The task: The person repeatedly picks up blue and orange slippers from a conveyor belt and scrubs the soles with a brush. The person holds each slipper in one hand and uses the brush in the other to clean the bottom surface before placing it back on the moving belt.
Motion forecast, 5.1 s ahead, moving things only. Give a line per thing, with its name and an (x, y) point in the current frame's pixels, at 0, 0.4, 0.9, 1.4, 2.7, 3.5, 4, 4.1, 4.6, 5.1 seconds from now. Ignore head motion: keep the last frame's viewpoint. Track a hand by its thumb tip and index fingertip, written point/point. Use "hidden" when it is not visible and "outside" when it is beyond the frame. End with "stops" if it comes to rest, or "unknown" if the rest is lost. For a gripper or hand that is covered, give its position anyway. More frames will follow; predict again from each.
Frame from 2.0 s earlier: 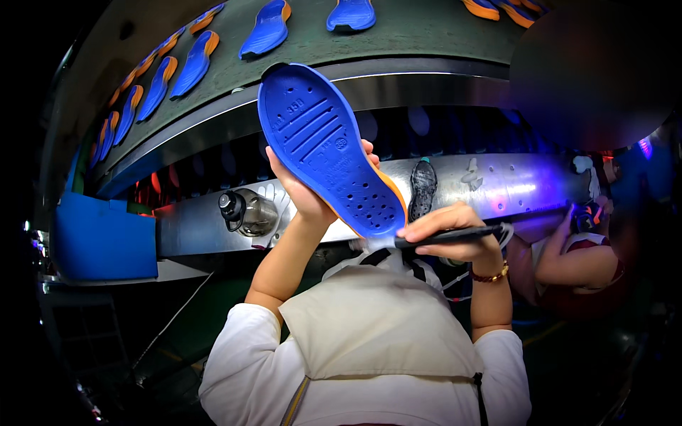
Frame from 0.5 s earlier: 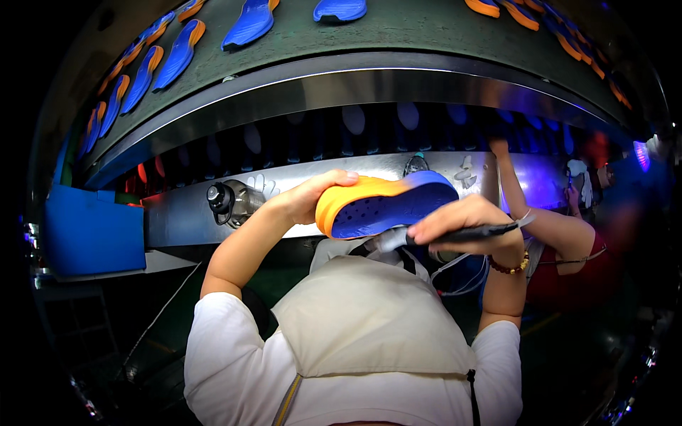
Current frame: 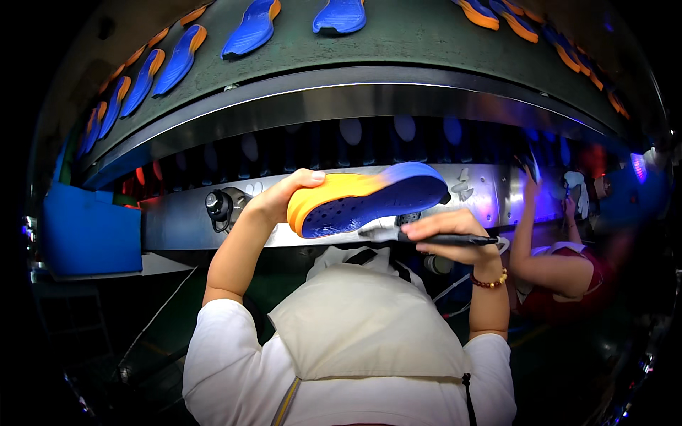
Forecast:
black-handled brush with tube: (428, 236) (411, 189) (398, 224) (413, 219) (406, 237) (441, 211) (437, 188) (451, 175) (465, 218) (468, 227)
blue and orange slipper sole: (365, 200) (363, 195) (347, 179) (328, 147) (402, 184) (375, 200) (387, 180) (383, 184) (423, 76) (388, 18)
left hand: (316, 175)/(342, 185) (318, 149)/(381, 155) (291, 141)/(362, 129) (261, 114)/(343, 98) (370, 162)/(392, 174) (364, 179)/(372, 196) (356, 165)/(377, 172) (354, 167)/(377, 176) (375, 55)/(414, 65) (502, 42)/(492, 30)
right hand: (421, 249)/(413, 237) (401, 196)/(398, 180) (385, 230)/(380, 216) (415, 233)/(409, 216) (397, 246)/(386, 239) (433, 221)/(424, 210) (430, 186)/(423, 178) (444, 173)/(442, 165) (473, 216)/(461, 208) (471, 222)/(463, 214)

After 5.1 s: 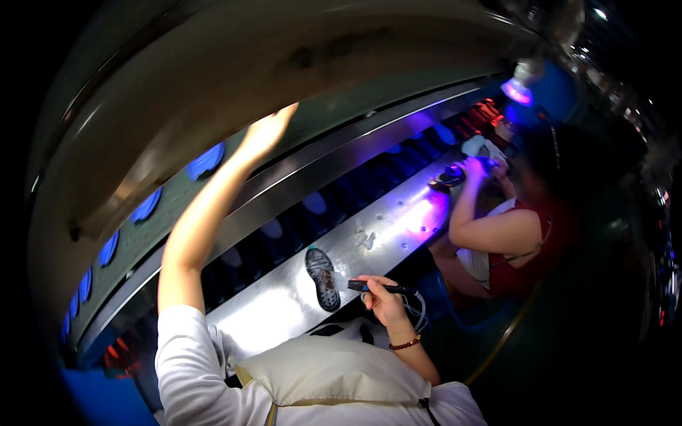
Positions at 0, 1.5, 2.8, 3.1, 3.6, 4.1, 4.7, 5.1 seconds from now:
black-handled brush with tube: (371, 286) (291, 249) (298, 321) (302, 326) (300, 308) (293, 319) (300, 316) (306, 315)
blue and orange slipper sole: hidden (261, 313) (205, 305) (195, 299) (190, 296) (248, 295) (237, 327) (221, 322)
left hand: (295, 101)/(286, 91) (231, 291)/(286, 274) (185, 302)/(233, 268) (172, 304)/(214, 261) (162, 293)/(211, 256) (234, 295)/(263, 285) (227, 302)/(264, 301) (202, 301)/(228, 306)
right hand: (370, 282)/(360, 279) (285, 252)/(278, 244) (293, 329)/(279, 325) (299, 335)/(285, 329) (302, 317)/(289, 309) (294, 337)/(279, 330) (302, 326)/(285, 320) (303, 324)/(289, 320)

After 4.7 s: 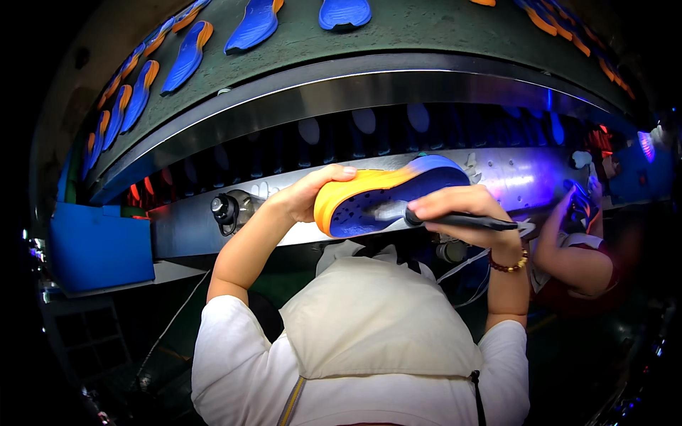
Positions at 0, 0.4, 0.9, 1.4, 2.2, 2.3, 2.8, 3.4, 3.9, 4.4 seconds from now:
black-handled brush with tube: (439, 217) (438, 221) (420, 186) (406, 245) (418, 235) (421, 211) (414, 226) (431, 249) (460, 234) (438, 221)
blue and orange slipper sole: (390, 196) (368, 181) (368, 181) (341, 170) (364, 127) (364, 118) (371, 113) (401, 214) (385, 213) (398, 194)
left hand: (357, 164)/(388, 184) (312, 152)/(337, 172) (319, 147)/(383, 143) (283, 140)/(357, 123) (315, 144)/(370, 119) (311, 140)/(367, 113) (316, 125)/(363, 114) (383, 181)/(390, 200) (364, 188)/(377, 198) (368, 175)/(392, 182)
right hand: (431, 229)/(423, 215) (426, 229)/(416, 217) (408, 188)/(404, 176) (390, 249)/(382, 237) (416, 239)/(409, 220) (415, 217)/(409, 197) (405, 235)/(397, 220) (422, 262)/(407, 250) (448, 250)/(434, 231) (421, 207)/(426, 197)

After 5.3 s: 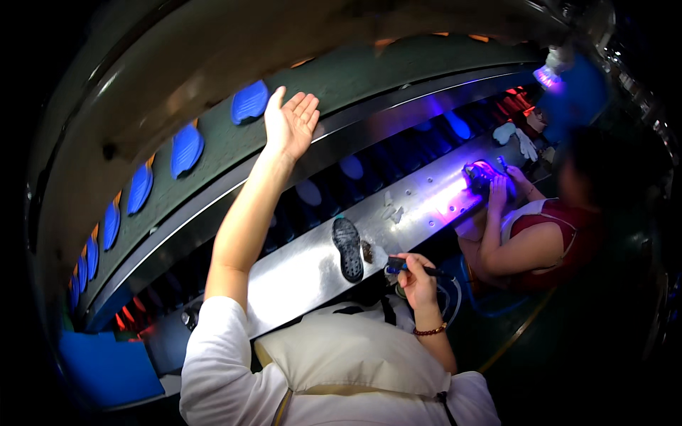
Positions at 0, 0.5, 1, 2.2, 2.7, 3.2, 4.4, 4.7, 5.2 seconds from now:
black-handled brush with tube: (403, 264) (407, 264) (411, 251) (312, 263) (313, 275) (328, 275) (334, 297) (337, 302) (340, 277)
blue and orange slipper sole: hidden hidden (313, 111) (302, 265) (294, 280) (257, 259) (281, 245) (300, 268) (277, 276)
left hand: (281, 86)/(304, 93) (309, 57)/(302, 46) (283, 139)/(274, 140) (262, 251)/(308, 235) (252, 256)/(305, 244) (219, 255)/(280, 232) (258, 255)/(290, 239) (278, 259)/(305, 256) (257, 261)/(293, 261)
right hand: (411, 257)/(400, 258) (411, 259)/(402, 259) (412, 244)/(401, 243) (303, 261)/(299, 251) (309, 280)/(301, 271) (323, 290)/(312, 279) (330, 306)/(315, 298) (334, 316)/(319, 311) (341, 291)/(327, 285)

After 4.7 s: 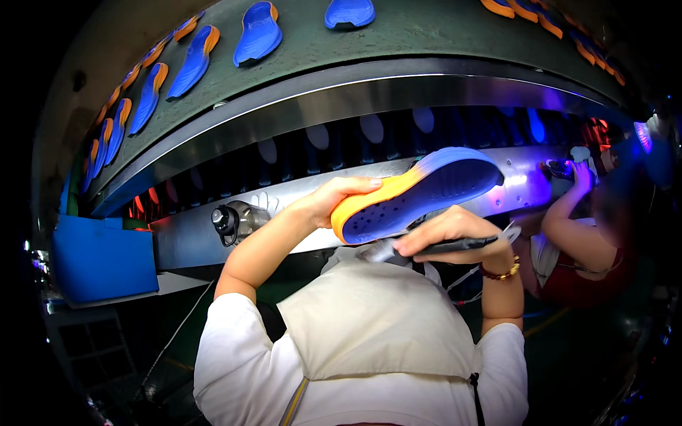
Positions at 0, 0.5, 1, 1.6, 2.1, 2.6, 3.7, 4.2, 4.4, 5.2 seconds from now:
black-handled brush with tube: (432, 247) (440, 222) (452, 223) (432, 213) (428, 244) (423, 221) (444, 216) (468, 215) (466, 205) (478, 223)
blue and orange slipper sole: (416, 195) (389, 196) (361, 173) (358, 184) (341, 158) (368, 122) (416, 189) (396, 197) (395, 192) (431, 158)
left hand: (376, 178)/(400, 187) (357, 171)/(387, 188) (323, 136)/(368, 151) (300, 144)/(369, 134) (273, 125)/(354, 110) (330, 138)/(370, 120) (395, 159)/(410, 179) (379, 170)/(384, 186) (377, 170)/(380, 179) (402, 140)/(421, 143)
right hand: (421, 261)/(409, 251) (434, 236)/(424, 225) (442, 229)/(435, 214) (411, 230)/(408, 218) (422, 251)/(413, 239) (416, 224)/(409, 208) (435, 232)/(423, 221) (457, 222)/(446, 212) (458, 215)/(447, 204) (482, 219)/(471, 213)

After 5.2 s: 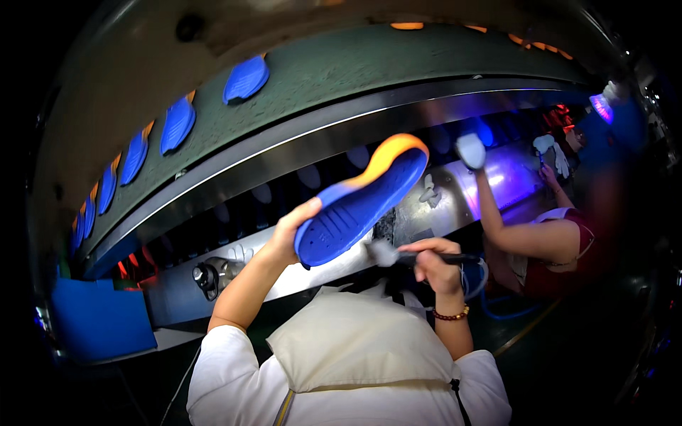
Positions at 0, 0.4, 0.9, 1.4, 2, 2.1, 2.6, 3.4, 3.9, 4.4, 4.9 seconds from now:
black-handled brush with tube: (419, 258) (456, 250) (451, 254) (459, 244) (453, 231) (444, 228) (378, 207) (374, 240) (393, 243) (396, 258) (394, 259)
blue and orange slipper sole: (360, 201) (323, 50) stops
blue and orange slipper sole: hidden hidden hidden (430, 69) (371, 204) (383, 208) (360, 224) (326, 232) (297, 212) (294, 201) (351, 216)
left hand: (317, 195)/(347, 189) (315, 59)/(347, 59) (403, 33)/(393, 15) (392, 86)/(385, 81) (332, 193)/(373, 202) (342, 192)/(387, 206) (323, 201)/(373, 195) (284, 200)/(349, 188) (253, 200)/(322, 173) (247, 185)/(320, 162) (326, 209)/(356, 206)
right hand: (422, 254)/(410, 249) (459, 244)/(451, 239) (450, 249)/(443, 244) (457, 237)/(449, 231) (450, 235)/(448, 219) (439, 231)/(435, 215) (371, 209)/(368, 197) (373, 250)/(363, 238) (384, 261)/(374, 248) (391, 264)/(381, 252) (385, 268)/(371, 257)

